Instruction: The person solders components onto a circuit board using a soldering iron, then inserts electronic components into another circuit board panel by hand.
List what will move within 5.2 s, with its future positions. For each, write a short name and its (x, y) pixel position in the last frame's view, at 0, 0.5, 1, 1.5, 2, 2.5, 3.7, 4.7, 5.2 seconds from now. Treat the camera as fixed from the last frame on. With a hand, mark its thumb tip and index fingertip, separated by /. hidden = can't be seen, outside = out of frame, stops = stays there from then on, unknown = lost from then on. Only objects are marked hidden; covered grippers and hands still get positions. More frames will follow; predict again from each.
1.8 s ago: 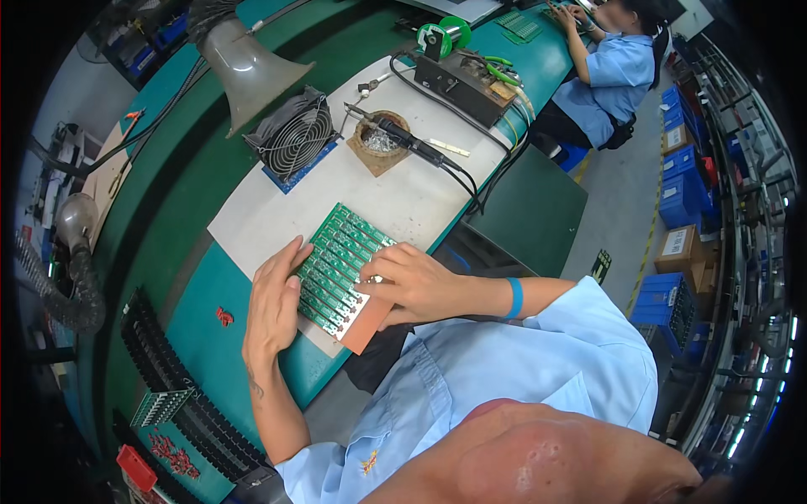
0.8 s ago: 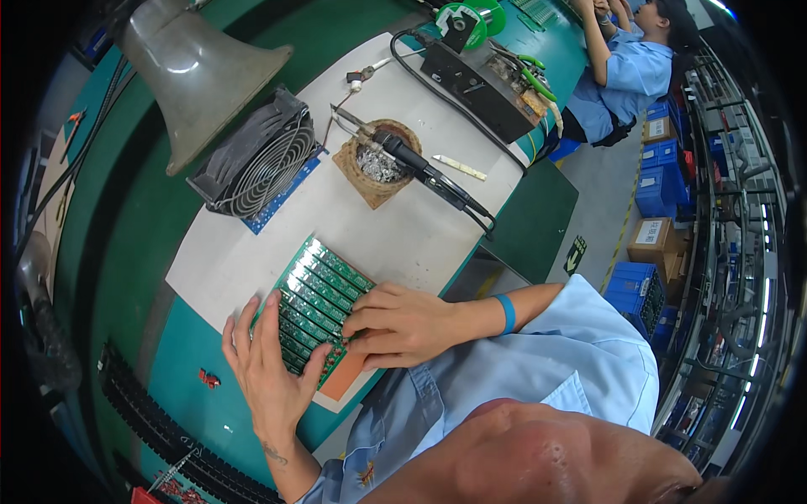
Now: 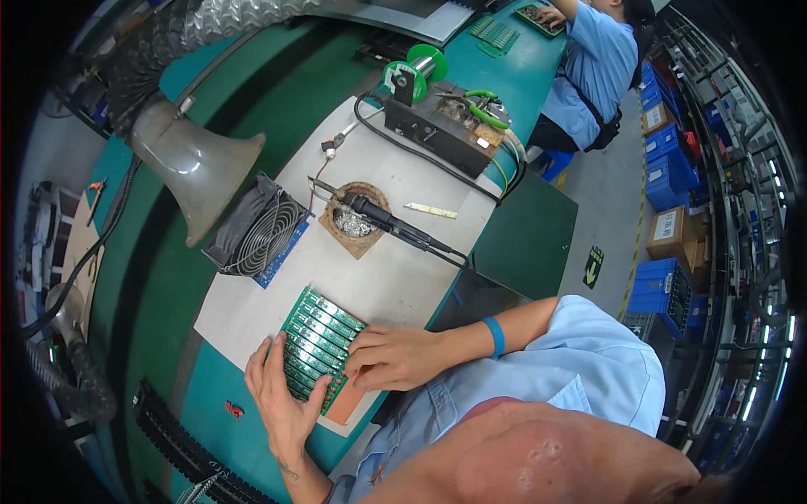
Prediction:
orange backing plate: (349, 397) (348, 396) (346, 403) (361, 376) (359, 376) (360, 373) hidden (362, 373) (363, 372)
black soldering iron: (382, 219) (382, 219) (382, 219) (382, 219) (432, 235) (420, 297) (414, 296) (416, 313) hidden
left hand: (329, 380)/(281, 339) (331, 376)/(282, 335) (326, 380)/(280, 341) (325, 374)/(284, 333) (317, 371)/(274, 330) (333, 314)/(307, 291) unknown
right hand: (365, 383)/(361, 382) (365, 380)/(362, 380) (366, 388)/(363, 388) (406, 236)/(382, 220) (434, 250)/(431, 212) (417, 309)/(407, 288) (417, 310)/(401, 287) (416, 321)/(404, 301) unknown

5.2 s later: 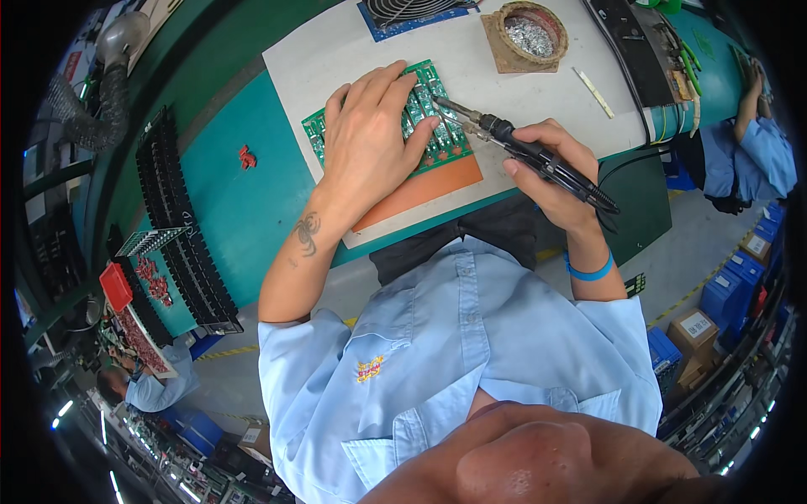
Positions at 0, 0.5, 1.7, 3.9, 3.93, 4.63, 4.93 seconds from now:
black soldering iron: hidden hidden (517, 156) (583, 132) (595, 127) (494, 159) (494, 159)

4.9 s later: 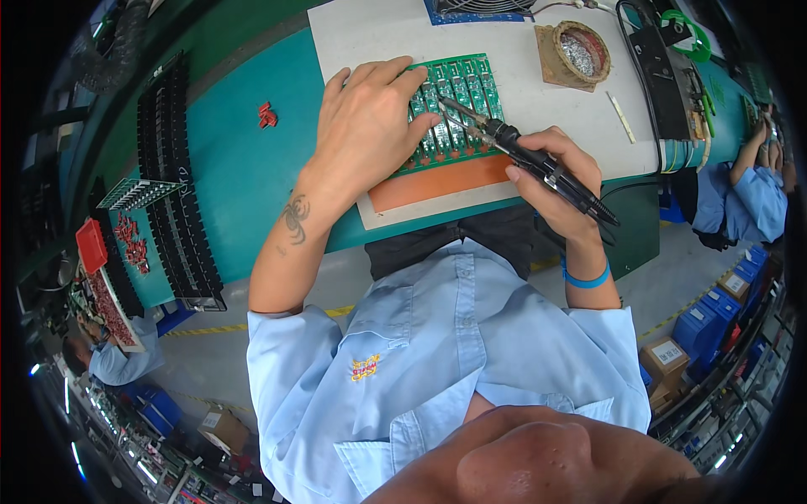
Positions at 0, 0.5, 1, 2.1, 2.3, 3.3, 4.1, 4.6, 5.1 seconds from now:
black soldering iron: (531, 160) (531, 162) (529, 164) (517, 161) (518, 161) (506, 160) (521, 171) (494, 163) (499, 165)
left hand: (422, 114)/(417, 74) (424, 116)/(417, 74) (420, 114)/(414, 74) (412, 120)/(406, 80) (413, 118)/(407, 79) (400, 120)/(395, 82) (396, 117)/(392, 78) (388, 126)/(384, 87) (387, 124)/(382, 84)
right hand: (511, 175)/(518, 143) (511, 176)/(516, 143) (510, 180)/(517, 148) (500, 176)/(503, 147) (500, 176)/(504, 146) (490, 176)/(491, 146) (499, 189)/(507, 157) (477, 179)/(479, 148) unknown

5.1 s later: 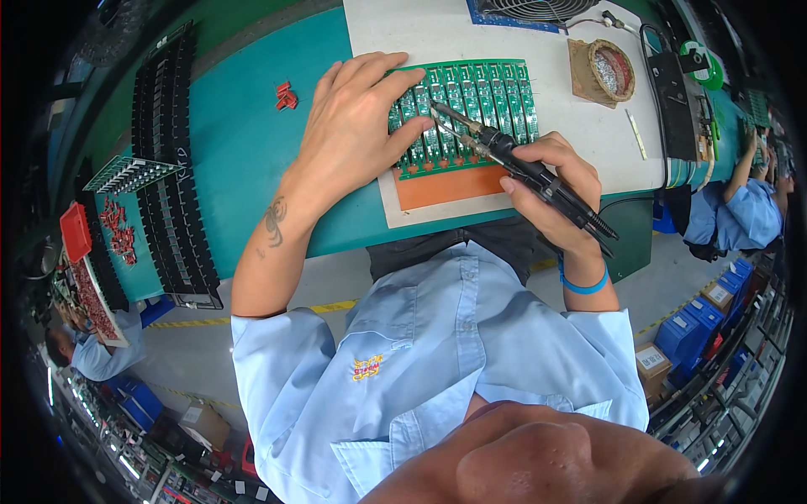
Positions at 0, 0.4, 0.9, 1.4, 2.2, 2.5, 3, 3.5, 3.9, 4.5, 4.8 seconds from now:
black soldering iron: (533, 172) (538, 174) (516, 169) (516, 171) (563, 186) (511, 177) (505, 169) (505, 169) (551, 180) (609, 147) (599, 149)
left hand: (414, 118)/(414, 76) (413, 118)/(415, 78) (398, 120)/(398, 77) (397, 118)/(397, 77) (395, 119)/(393, 75) (389, 123)/(388, 82) unknown

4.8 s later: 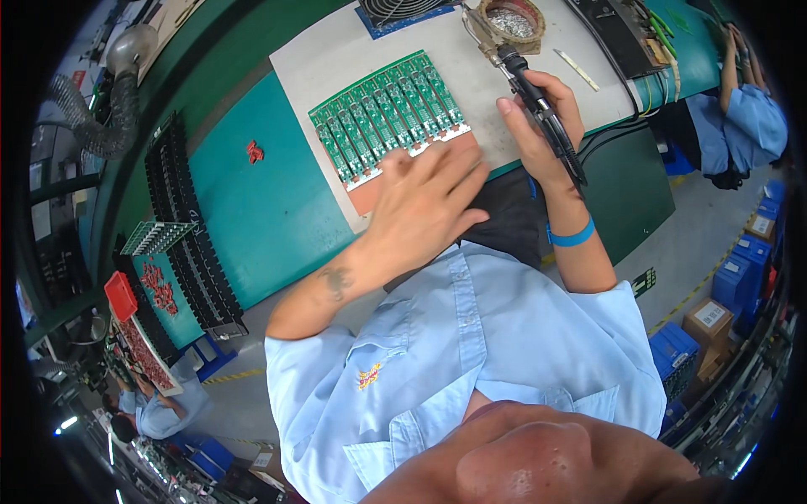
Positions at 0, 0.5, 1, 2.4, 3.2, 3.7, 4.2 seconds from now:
green circuit board panel: (388, 118) (388, 109) (385, 108) (384, 108) (371, 105) (373, 108) (380, 113)
orange backing plate: (414, 174) (389, 169) (374, 165) (373, 168) (321, 136) (325, 148) (332, 148)
black soldering iron: (532, 98) (534, 97) (555, 147) (575, 106) (563, 91) stops
left hand: (474, 210)/(479, 162) (478, 218)/(477, 169) (430, 129)/(434, 81) (433, 122)/(440, 75) (344, 189)/(310, 141) (304, 109)/(296, 79) (314, 108)/(306, 77)
right hand: (500, 105)/(522, 76) (504, 106)/(525, 76) (530, 160)/(534, 123) (526, 108)/(534, 68) (528, 95)/(546, 60) (529, 95)/(548, 61) (529, 105)/(545, 69)

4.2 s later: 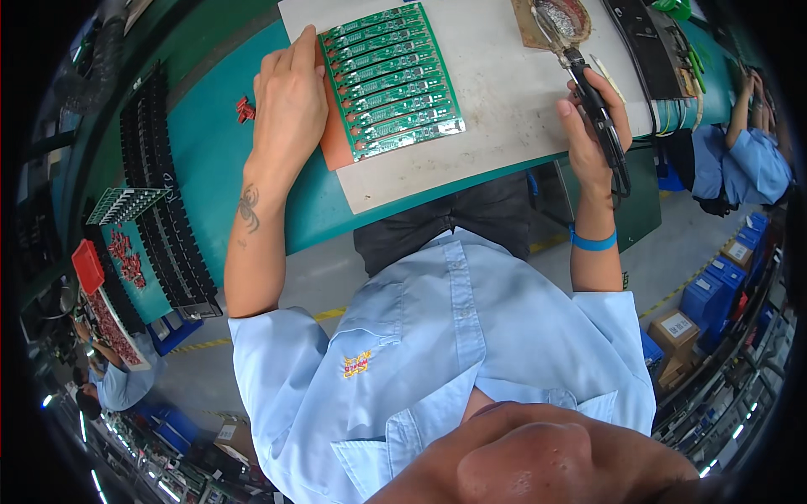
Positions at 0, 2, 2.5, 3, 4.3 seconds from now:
green circuit board panel: (391, 83) (412, 86) (411, 88) hidden (412, 86)
orange backing plate: (330, 116) (344, 88) (343, 87) hidden (342, 84)
black soldering iron: (591, 103) hidden (547, 191) (541, 183) (541, 170)
left hand: (316, 69)/(313, 33) (364, 68)/(365, 39) (366, 71)/(370, 46) unknown

